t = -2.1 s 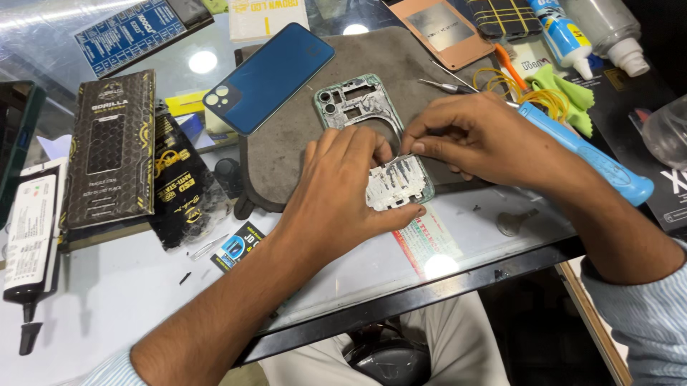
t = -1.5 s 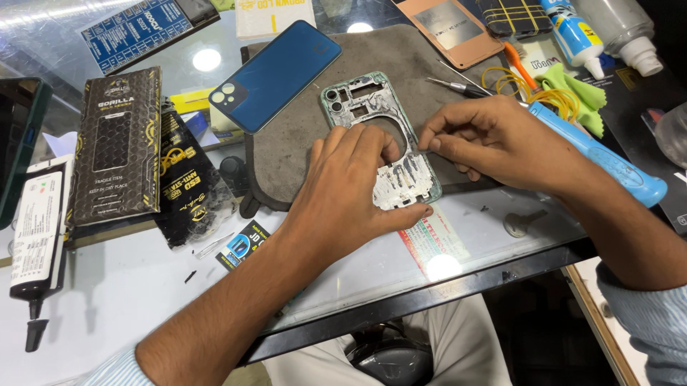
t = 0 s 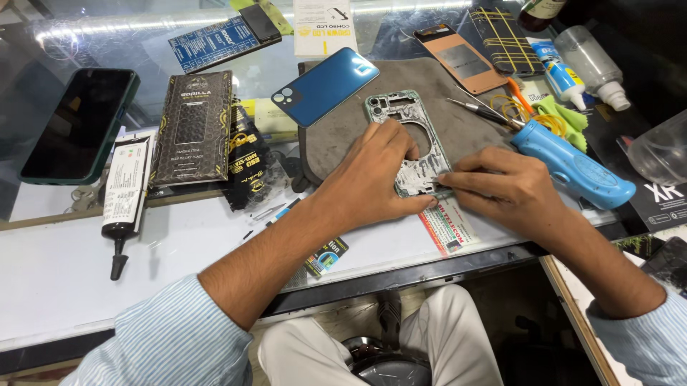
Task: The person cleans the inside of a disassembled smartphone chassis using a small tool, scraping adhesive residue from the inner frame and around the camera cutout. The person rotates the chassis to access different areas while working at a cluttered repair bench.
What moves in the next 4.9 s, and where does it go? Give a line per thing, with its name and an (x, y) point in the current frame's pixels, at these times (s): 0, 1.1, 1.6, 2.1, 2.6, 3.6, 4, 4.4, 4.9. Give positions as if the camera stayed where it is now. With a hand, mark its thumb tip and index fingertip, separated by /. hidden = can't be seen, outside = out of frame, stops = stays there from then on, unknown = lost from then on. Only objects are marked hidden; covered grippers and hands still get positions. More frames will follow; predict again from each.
small razor blade: (439, 184) (444, 174) (441, 182) (434, 182) (435, 175) (436, 167) (435, 171) (437, 175) (436, 182)
left hand: (427, 203)/(411, 158) (422, 205)/(412, 157) (428, 201)/(421, 150) (422, 183)/(418, 157) (428, 186)/(419, 158) stops
right hand: (457, 192)/(444, 177) (460, 176)/(453, 166) (463, 187)/(444, 177) (454, 187)/(442, 176) (451, 182)/(447, 169) (448, 184)/(447, 161) (448, 186)/(446, 165) (448, 185)/(444, 162) (445, 187)/(442, 170)

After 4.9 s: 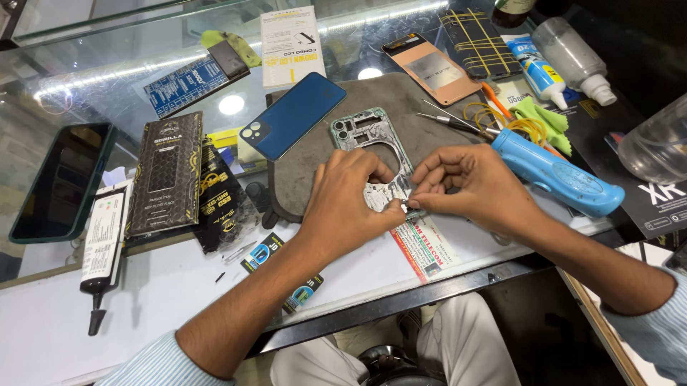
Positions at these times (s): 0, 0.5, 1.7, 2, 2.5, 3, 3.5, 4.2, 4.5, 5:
small razor blade: (409, 199) (409, 196) (409, 195) (409, 194) (407, 193) (400, 194) (390, 184) (388, 183) (389, 186) (397, 188)
left hand: (396, 210)/(384, 187) (402, 207)/(387, 183) (402, 208)/(387, 181) (402, 207)/(386, 179) (397, 203)/(387, 177) (373, 175)/(374, 151) (396, 229)/(375, 172) stops
right hand: (418, 205)/(415, 187) (415, 200)/(421, 189) (416, 197)/(420, 184) (414, 197)/(413, 179) (416, 195)/(414, 176) (414, 196)/(405, 185) (406, 185)/(396, 179) (409, 186)/(391, 178) (412, 189)/(392, 182) (415, 186)/(398, 187)

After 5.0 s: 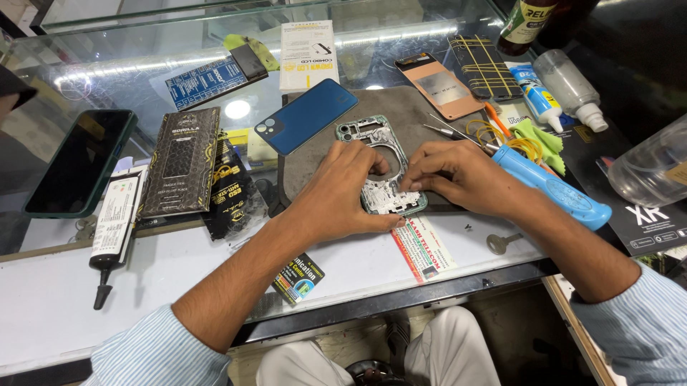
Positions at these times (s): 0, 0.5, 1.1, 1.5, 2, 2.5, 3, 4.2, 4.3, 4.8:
small razor blade: (399, 189) (401, 194) (398, 188) (407, 192) (400, 182) (400, 181) (405, 188) (377, 197) (376, 194) (377, 190)
left hand: (395, 226)/(380, 171) (395, 229)/(380, 172) (394, 230)/(381, 173) (398, 228)/(386, 170) (395, 228)/(383, 170) (394, 229)/(383, 170) (395, 225)/(377, 179) (373, 241)/(371, 180) stops
right hand: (416, 188)/(400, 188) (423, 185)/(403, 193) (411, 189)/(402, 187) (420, 187)/(407, 191) (414, 181)/(403, 178) (410, 181)/(403, 177) (418, 191)/(406, 185) (397, 202)/(384, 194) (392, 201)/(379, 191) (395, 194)/(385, 187)

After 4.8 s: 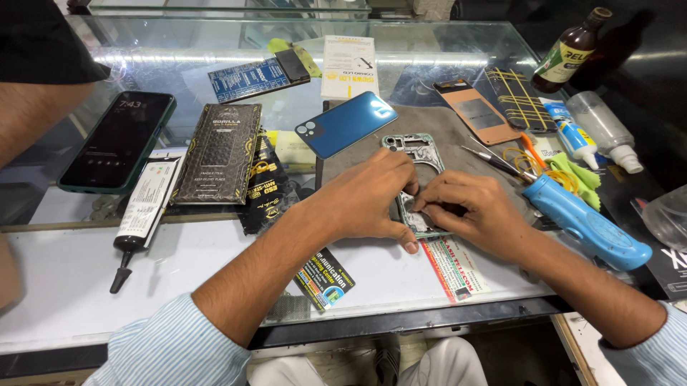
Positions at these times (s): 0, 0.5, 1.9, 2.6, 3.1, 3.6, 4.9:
green smartphone chassis: (419, 184) (418, 185) (438, 167) (432, 166) (418, 182) (408, 193) (401, 201)
small razor blade: (413, 208) (416, 214) (466, 152) (467, 151) (468, 151) (440, 174) (432, 207)
left hand: (410, 253)/(408, 194) (411, 256)/(407, 196) (428, 211)/(392, 97) (418, 157)/(412, 114) (409, 150)/(411, 124) (399, 162)/(392, 149) (394, 166)/(385, 151)
right hand: (431, 214)/(421, 206) (428, 217)/(418, 213) (471, 163)/(471, 147) (480, 157)/(487, 130) (475, 156)/(473, 148) (451, 178)/(443, 166) (447, 213)/(435, 206)

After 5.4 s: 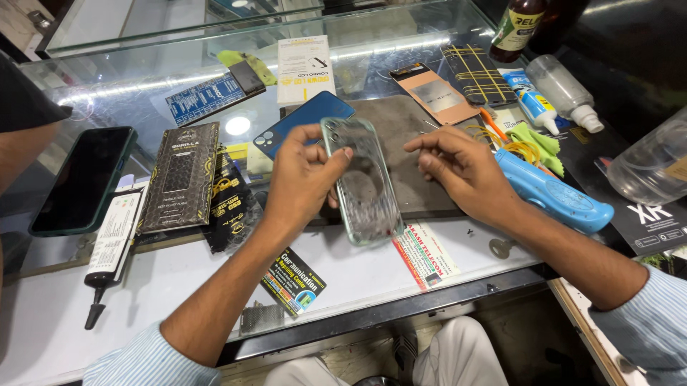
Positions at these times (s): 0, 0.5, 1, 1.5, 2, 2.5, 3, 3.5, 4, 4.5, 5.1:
green smartphone chassis: (362, 180) (366, 157) (366, 168) (336, 176) (334, 179) (335, 180) (337, 182) stops
small razor blade: (401, 181) (408, 162) (406, 167) (398, 181) (389, 196) (393, 200) (392, 197) (397, 209) (396, 201) stops
left hand: (349, 151)/(334, 134) (342, 133)/(342, 128) (357, 156)/(343, 146) (334, 132)/(317, 132) (328, 128)/(317, 133) (323, 122)/(303, 136) (326, 124)/(296, 127) (333, 127)/(291, 128) (336, 128)/(295, 127) (339, 131)/(294, 128) (341, 138)/(302, 132)
right hand: (422, 161)/(410, 151) (420, 164)/(411, 159) (417, 169)/(409, 162) (411, 180)/(415, 173) (401, 202)/(400, 192) (404, 208)/(404, 198) (405, 199)/(400, 190) (406, 204)/(397, 196) (404, 199)/(398, 188) (405, 204)/(398, 194) (403, 200)/(398, 188)

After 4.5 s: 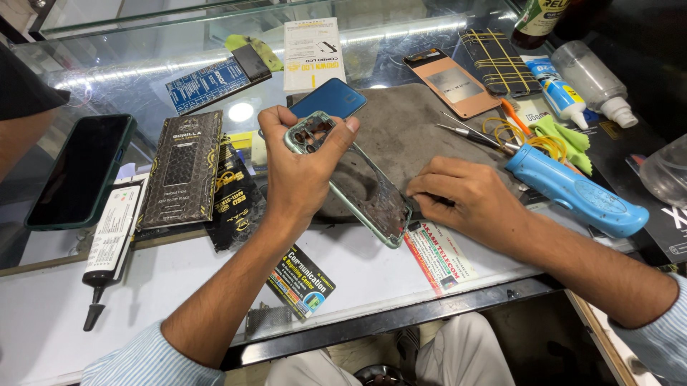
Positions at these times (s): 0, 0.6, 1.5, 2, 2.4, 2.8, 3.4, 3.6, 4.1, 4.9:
green smartphone chassis: (349, 178) (350, 180) (352, 179) (352, 178) (358, 176) (362, 175) stops
small razor blade: (409, 202) (409, 199) (415, 206) (420, 187) (425, 172) (418, 189) (417, 191) (416, 195) (423, 192) (431, 178)
left hand: (349, 122)/(301, 119) (352, 130)/(309, 123) (351, 130)/(311, 122) (354, 136)/(312, 121) (362, 147)/(320, 111) (367, 152)/(323, 113) (374, 160)/(324, 127) (376, 161)/(325, 126) (375, 161)/(323, 129) (371, 152)/(322, 125)
right hand: (419, 201)/(411, 190) (417, 196)/(412, 184) (425, 204)/(417, 193) (435, 189)/(434, 176) (437, 185)/(428, 169) (423, 193)/(421, 184) (421, 196)/(429, 189) (418, 194)/(431, 184) (429, 188)/(434, 180) (431, 183)/(429, 172)

